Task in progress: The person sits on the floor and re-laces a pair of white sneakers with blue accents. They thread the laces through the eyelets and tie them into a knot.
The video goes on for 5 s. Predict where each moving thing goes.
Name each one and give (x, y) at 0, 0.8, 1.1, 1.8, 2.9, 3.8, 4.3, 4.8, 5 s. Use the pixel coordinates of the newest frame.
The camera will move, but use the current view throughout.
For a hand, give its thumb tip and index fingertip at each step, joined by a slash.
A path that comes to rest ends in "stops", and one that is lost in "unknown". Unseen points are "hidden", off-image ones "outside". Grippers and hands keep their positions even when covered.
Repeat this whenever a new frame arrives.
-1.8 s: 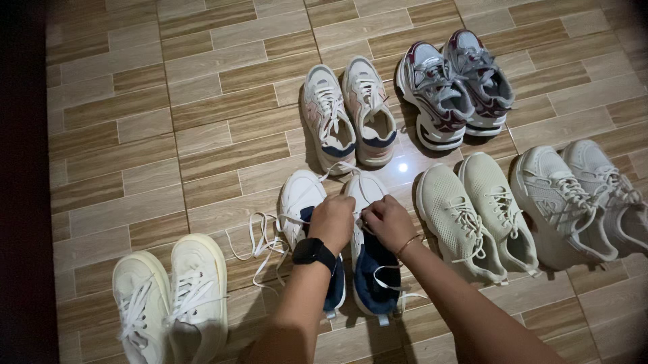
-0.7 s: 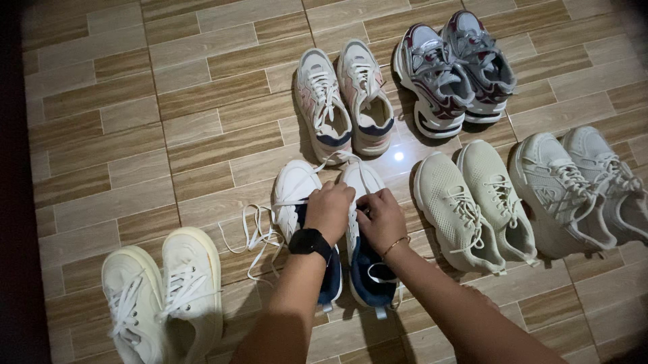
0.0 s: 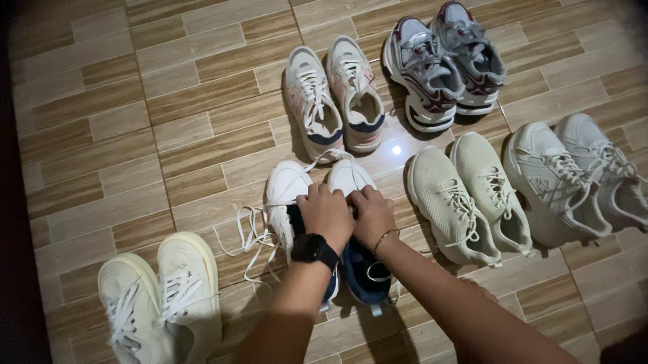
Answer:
white shoelace: (349, 200) (341, 205) (340, 201) (379, 202) (354, 212) (412, 282) (404, 262) (421, 290) (407, 290)
left hand: (348, 209)/(340, 205) (337, 207)/(336, 203) (335, 207)/(336, 204) (336, 207)/(332, 184) (365, 226)/(378, 233) (417, 296)/(416, 270) (413, 300)/(413, 272) (400, 263)/(388, 252) (395, 265)/(378, 231)
right hand: (348, 211)/(351, 203) (344, 217)/(350, 205) (341, 209)/(344, 203) (447, 187)/(420, 198) (405, 266)/(404, 262) (436, 269)/(412, 248) (405, 249)/(385, 215) (443, 210)/(432, 224) (445, 282)/(452, 264)

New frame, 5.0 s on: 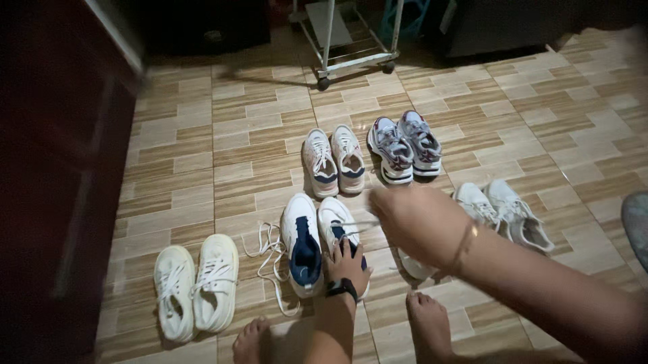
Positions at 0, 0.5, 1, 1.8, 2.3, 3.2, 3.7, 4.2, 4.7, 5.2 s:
white shoelace: (357, 223) (355, 190) (334, 201) (332, 222) (335, 228) (343, 221) (342, 225) stops
left hand: (371, 270)/(360, 243) (367, 255)/(353, 232) (365, 248)/(354, 230) (324, 213)/(326, 216) (326, 218)/(329, 215) (335, 213)/(333, 211) (337, 224)/(337, 225) (335, 221)/(336, 225) (331, 219)/(330, 222) (333, 217)/(330, 219)
right hand: (377, 215)/(384, 211) (391, 186)/(404, 199) (392, 207)/(414, 224) (333, 228)/(341, 228) (343, 224)/(344, 233) (343, 228)/(347, 220) (341, 226)/(344, 223) (338, 231)/(344, 233) (338, 227)/(342, 228) (338, 233)/(340, 228)

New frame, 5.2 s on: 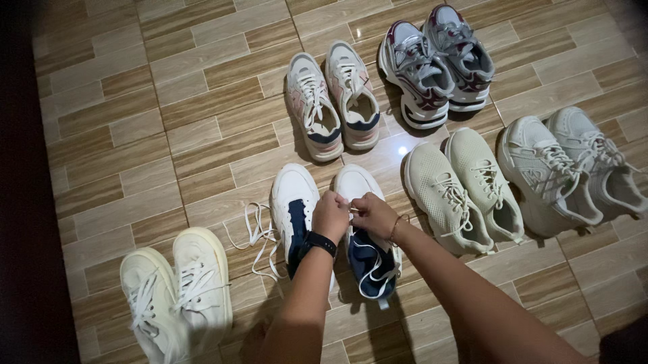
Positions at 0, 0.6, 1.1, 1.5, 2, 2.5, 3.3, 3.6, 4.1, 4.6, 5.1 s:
white sneaker with navy lining: (367, 234) (373, 253) (373, 253) (373, 253) (373, 253) (366, 231) (369, 239) (362, 232) stops
white shoelace: (352, 209) (404, 206) (411, 278) (390, 255) (401, 267) (466, 363) hidden (393, 201) (360, 191) (356, 236) (363, 190)
left hand: (345, 201)/(341, 203) (342, 146)/(372, 127) (420, 177)/(408, 145) (371, 132)/(406, 119) (404, 139)/(429, 142) unknown
right hand: (353, 220)/(355, 212) (375, 115)/(359, 139) (465, 62)/(395, 62) (386, 130)/(342, 94) (390, 126)/(349, 113) (354, 206)/(376, 194) (353, 240)/(361, 213) (390, 158)/(381, 153) (358, 206)/(344, 210) (530, 86)/(507, 79) (510, 65)/(501, 71)

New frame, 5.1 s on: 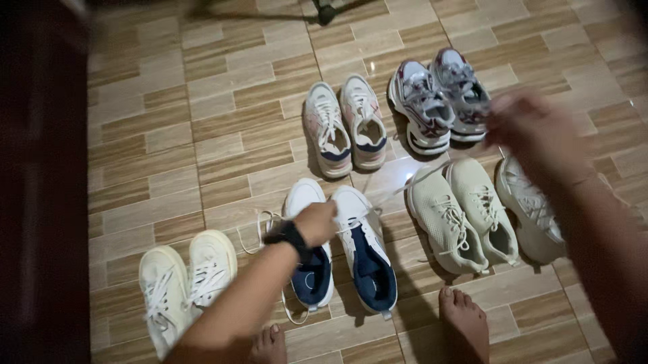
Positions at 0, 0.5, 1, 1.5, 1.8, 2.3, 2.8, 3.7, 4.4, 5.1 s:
white sneaker with navy lining: (366, 250) (366, 250) (368, 248) (370, 248) (384, 244) (384, 244) (384, 244) (384, 244) (384, 244) (377, 242)
white shoelace: (367, 210) (351, 220) (370, 220) (406, 200) (421, 192) (377, 215) (378, 214) (380, 213) (375, 217) (363, 218)
left hand: (337, 223)/(337, 211) (352, 229)/(342, 218) (354, 236)/(344, 232) (379, 228)/(359, 218) (392, 159)/(401, 159) (361, 155)/(370, 172) (448, 162)/(436, 183) (401, 173)/(404, 177) (378, 148)/(384, 146) (379, 241)/(381, 242)
right hand: (500, 112)/(493, 116) (370, 226)/(357, 213) (398, 226)/(383, 215) (480, 163)/(481, 158) (470, 163)/(471, 160) (441, 187)/(443, 186) (434, 185)/(446, 116) (392, 213)/(396, 182) (397, 225)/(394, 218) (386, 215)/(376, 208)

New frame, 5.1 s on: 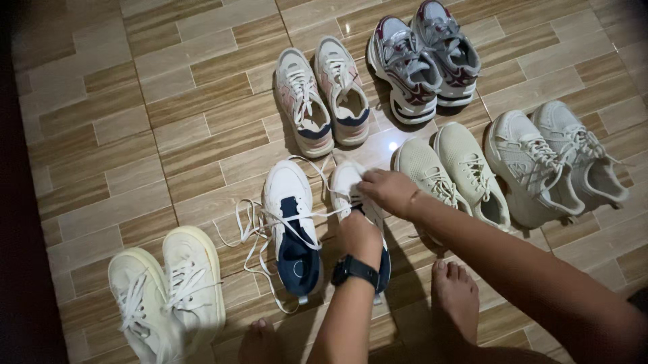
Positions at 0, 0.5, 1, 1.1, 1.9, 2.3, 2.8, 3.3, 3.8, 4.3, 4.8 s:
white shoelace: (345, 200) (352, 204) (349, 203) (346, 204) (348, 209) (348, 207) (342, 215) (240, 134) (305, 220) (347, 203) (348, 207)
left hand: (364, 223)/(366, 223) (359, 217)/(362, 211) (360, 217)/(362, 212) (362, 215)/(361, 215) (334, 238)/(337, 235) (370, 248)/(369, 246) (332, 224)/(337, 224) (271, 307)/(264, 303) (271, 308)/(268, 303) (364, 214)/(363, 204) (368, 222)/(367, 216)
right hand: (369, 196)/(359, 189) (375, 218)/(372, 210) (370, 209)/(368, 202) (373, 223)/(376, 210) (378, 190)/(380, 206) (362, 172)/(367, 194) (358, 248)/(375, 218) (382, 239)/(389, 236) (386, 233)/(389, 230) (365, 206)/(371, 202) (374, 204)/(380, 200)

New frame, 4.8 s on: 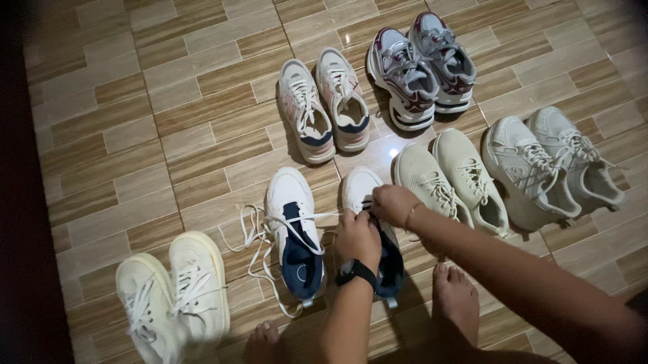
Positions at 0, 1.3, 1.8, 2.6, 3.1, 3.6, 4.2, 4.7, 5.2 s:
white shoelace: (349, 210) (347, 214) (361, 208) (340, 184) (336, 205) (339, 204) (346, 204) (336, 202) (346, 204)
left hand: (369, 224)/(368, 218) (348, 221)/(330, 223) (352, 207)/(351, 199) (298, 154)/(300, 155) (261, 171)/(264, 156) (369, 188)/(361, 194) (351, 215)/(350, 215) (354, 214)/(357, 213) (357, 217)/(354, 212)
right hand: (374, 207)/(381, 202) (383, 231)/(393, 225) (383, 232)/(392, 226) (371, 218)/(378, 209) (386, 213)/(379, 222) (359, 205)/(360, 206) (367, 212)/(370, 209) (365, 221)/(364, 212) (363, 220)/(365, 216)

